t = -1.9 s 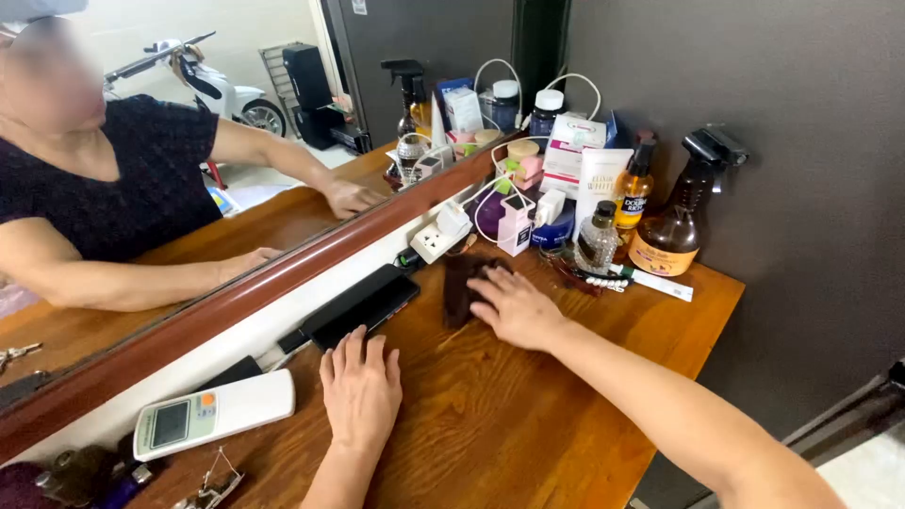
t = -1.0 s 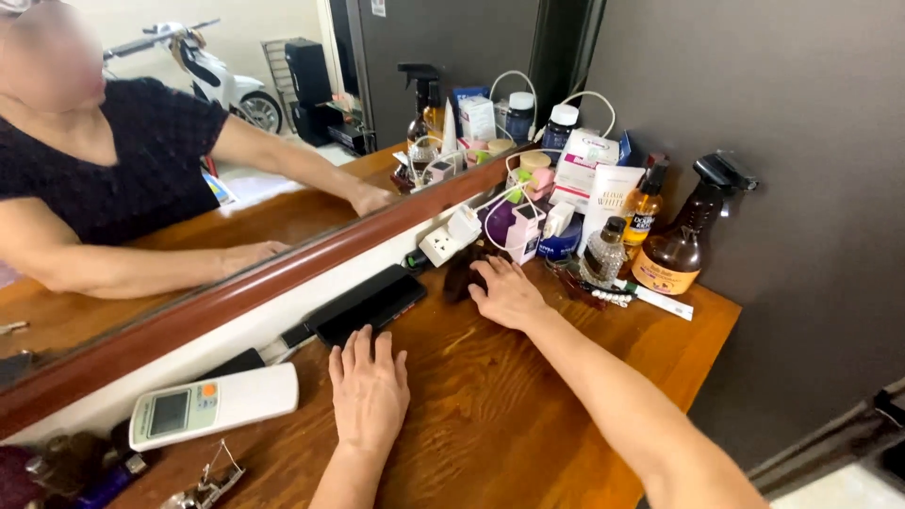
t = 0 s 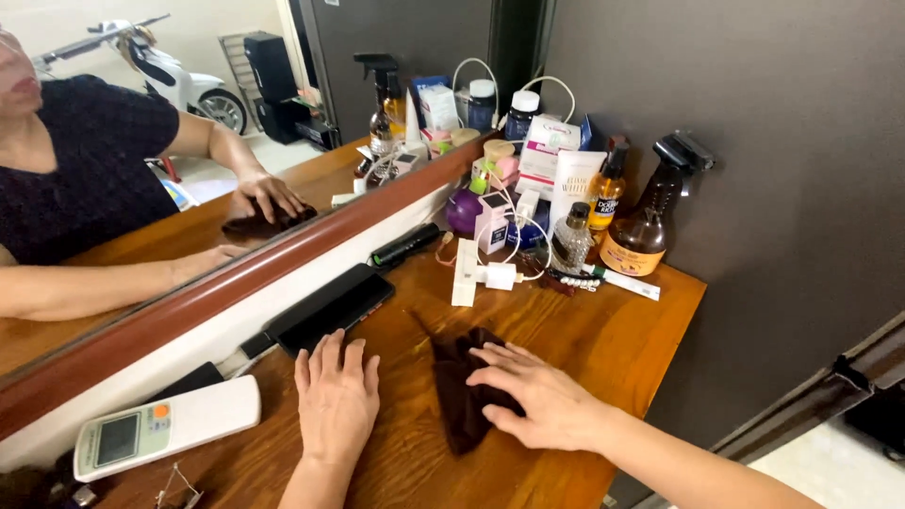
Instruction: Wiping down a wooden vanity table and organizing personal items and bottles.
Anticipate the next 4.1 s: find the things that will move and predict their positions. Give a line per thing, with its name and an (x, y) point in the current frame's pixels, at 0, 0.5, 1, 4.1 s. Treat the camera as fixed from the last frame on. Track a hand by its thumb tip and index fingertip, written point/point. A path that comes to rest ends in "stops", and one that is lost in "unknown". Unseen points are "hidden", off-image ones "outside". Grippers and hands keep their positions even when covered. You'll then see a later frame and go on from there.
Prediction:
dark brown cloth: (465, 385) (472, 427) (470, 405) hidden
white power strip with charger: (468, 273) (477, 265) (460, 250) (427, 225)
left hand: (374, 360)/(359, 340) (480, 310)/(491, 274) (453, 292)/(447, 245) (425, 250)/(404, 229)
right hand: (490, 412)/(474, 379) (497, 467)/(480, 433) (503, 443)/(479, 429) unknown

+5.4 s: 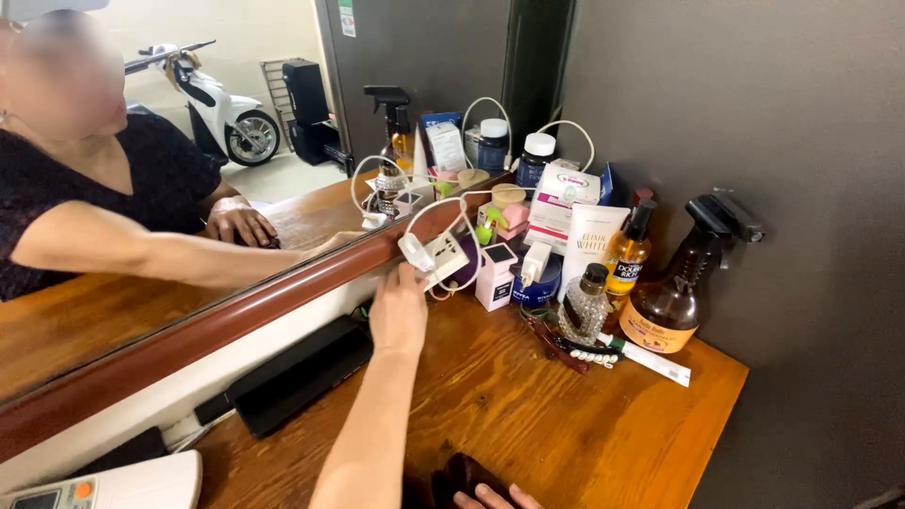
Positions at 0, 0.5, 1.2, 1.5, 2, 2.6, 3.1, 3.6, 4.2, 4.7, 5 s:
dark brown cloth: hidden hidden (454, 483) (447, 486) (440, 488) (434, 466) (466, 393) (453, 390) (459, 398) (475, 396) (449, 385)
white power strip with charger: (438, 260) (450, 259) (446, 279) (424, 271) (432, 276) (432, 281) (431, 269) (436, 267) (446, 263) (448, 274) (437, 280)
left hand: (424, 282)/(412, 274) (429, 281)/(416, 271) (429, 306)/(412, 281) (411, 300)/(399, 279) (407, 308)/(408, 282) (418, 317)/(411, 281) (417, 300)/(409, 272) (415, 294)/(409, 270) (432, 301)/(427, 277) (442, 312)/(428, 290) (435, 303)/(418, 314)

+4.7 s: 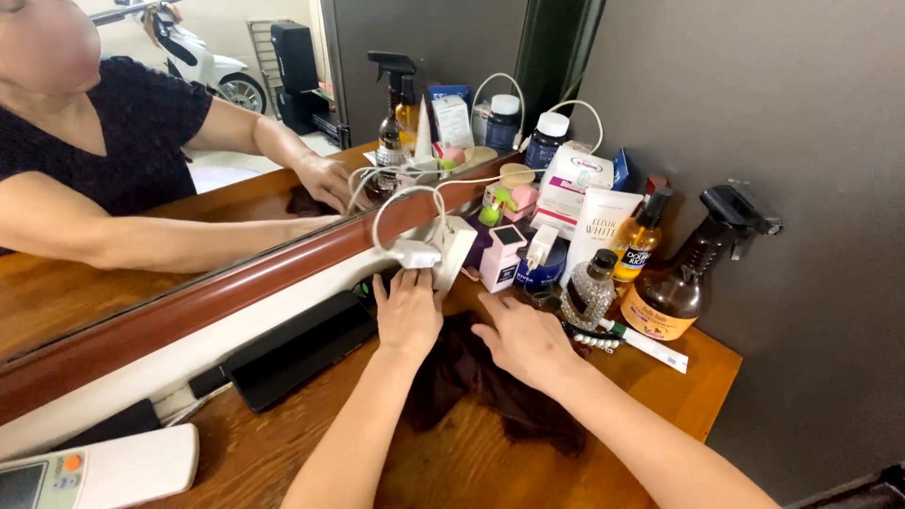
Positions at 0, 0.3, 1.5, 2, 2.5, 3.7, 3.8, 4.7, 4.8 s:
dark brown cloth: (474, 379) (450, 368) (446, 370) (462, 328) (489, 379) (622, 368) (652, 350) outside outside
tiny dark hair clip: hidden hidden hidden hidden hidden (575, 442) (575, 442) (550, 415) (485, 428)
left hand: (439, 292)/(425, 269) (433, 283)/(415, 293) (412, 321)/(408, 261) (378, 396)/(396, 362) (422, 504)/(434, 461) outside outside (364, 479)/(360, 445) (386, 488)/(387, 459)
right hand: (480, 329)/(486, 292) (452, 424)/(442, 363) (448, 415)/(435, 370) (466, 347)/(463, 327) (511, 403)/(502, 378) (664, 329)/(658, 303) (719, 314)/(696, 288) (558, 410)/(556, 399) (503, 430)/(490, 413)

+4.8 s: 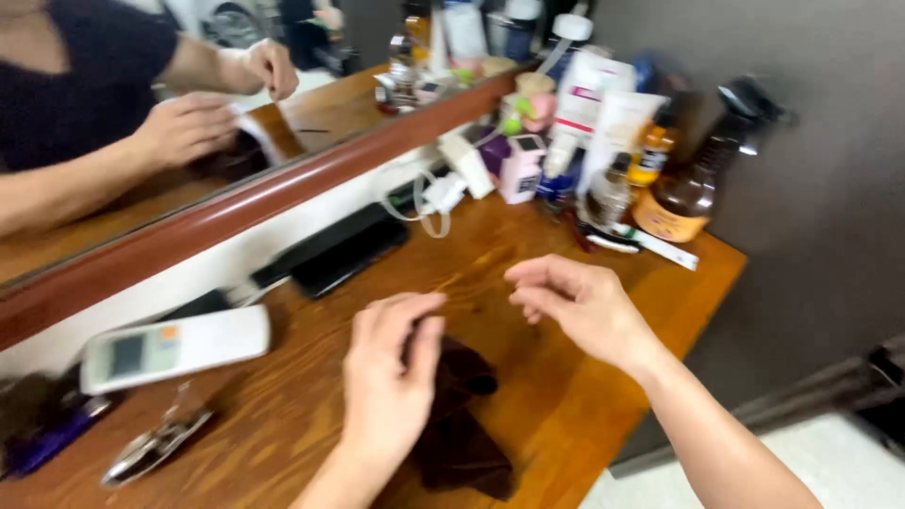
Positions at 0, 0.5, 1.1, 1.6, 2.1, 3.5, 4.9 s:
tiny dark hair clip: (512, 283) (265, 281) (254, 280) (241, 276) (251, 277) (282, 284) (355, 309)
left hand: (434, 322)/(434, 298) (285, 288)/(264, 276) (285, 288)/(245, 276) (259, 284)/(206, 244) (254, 290)/(266, 264) (292, 319)/(253, 288) (352, 314)/(339, 298)
right hand: (524, 293)/(513, 282) (329, 270)/(317, 257) (322, 281)/(313, 271) (310, 253)/(316, 248) (311, 265)/(309, 251) (301, 252)/(291, 260) (539, 318)/(533, 308)

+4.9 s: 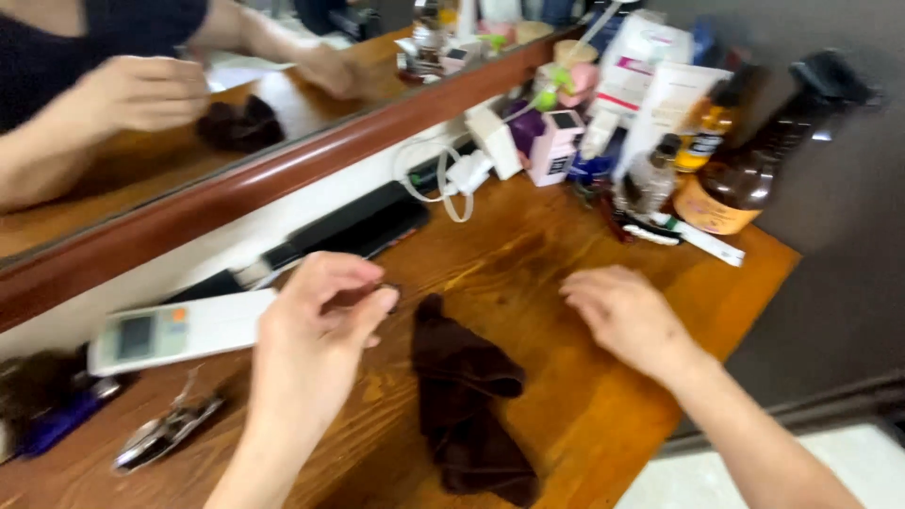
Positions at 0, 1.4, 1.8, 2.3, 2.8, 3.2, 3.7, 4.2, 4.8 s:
dark brown cloth: (467, 403) (464, 375) (635, 310) (675, 297) (545, 388) (370, 391) (421, 395) stops
silver metal wristwatch: (167, 431) (167, 431) (167, 431) (167, 431) (167, 431) (180, 395) (179, 409) (210, 428) (447, 394)
tiny dark hair clip: (390, 288) (414, 285) (460, 264) (506, 243) (544, 226) stops
left hand: (386, 293)/(373, 274) (407, 289)/(400, 277) (472, 301)/(468, 295) (534, 214)/(540, 215) (404, 290)/(410, 276) (187, 462)/(152, 368) (156, 419)/(181, 399) (161, 413)/(210, 395) (410, 466)/(440, 387)
right hand: (574, 305)/(567, 294) (492, 449)/(471, 397) (660, 357)/(635, 316) (692, 324)/(677, 286) (550, 439)/(529, 418) (334, 502)/(313, 430) (144, 468)/(123, 369) (227, 441)/(212, 400) (478, 414)/(452, 363)

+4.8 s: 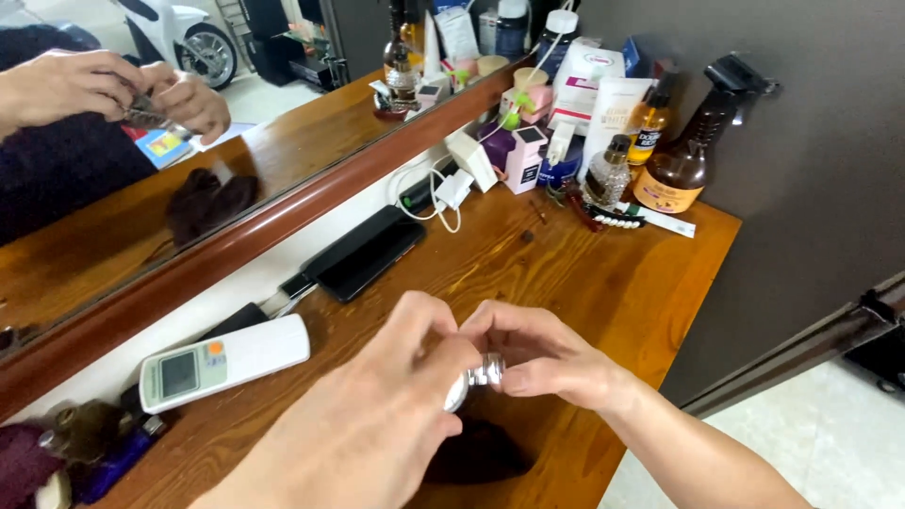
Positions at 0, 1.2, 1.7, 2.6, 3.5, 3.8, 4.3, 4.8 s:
dark brown cloth: (478, 450) (478, 450) (478, 450) (478, 450) (299, 384) (292, 445) outside outside
silver metal wristwatch: (472, 379) (586, 247) (590, 221) hidden hidden hidden hidden hidden
white remote control: (225, 362) (225, 362) (225, 362) (218, 316) (204, 358) stops
left hand: (454, 437)/(468, 370) (431, 421)/(425, 378) (270, 471)/(252, 424) (217, 352)/(171, 306) (125, 471)/(80, 416) outside outside outside
right hand: (501, 387)/(471, 354) (587, 234)/(580, 237) (587, 219)/(601, 220) (556, 267)/(549, 238) (342, 372)/(312, 340) (386, 444)/(348, 405) outside/(140, 483) (393, 482)/(347, 457)

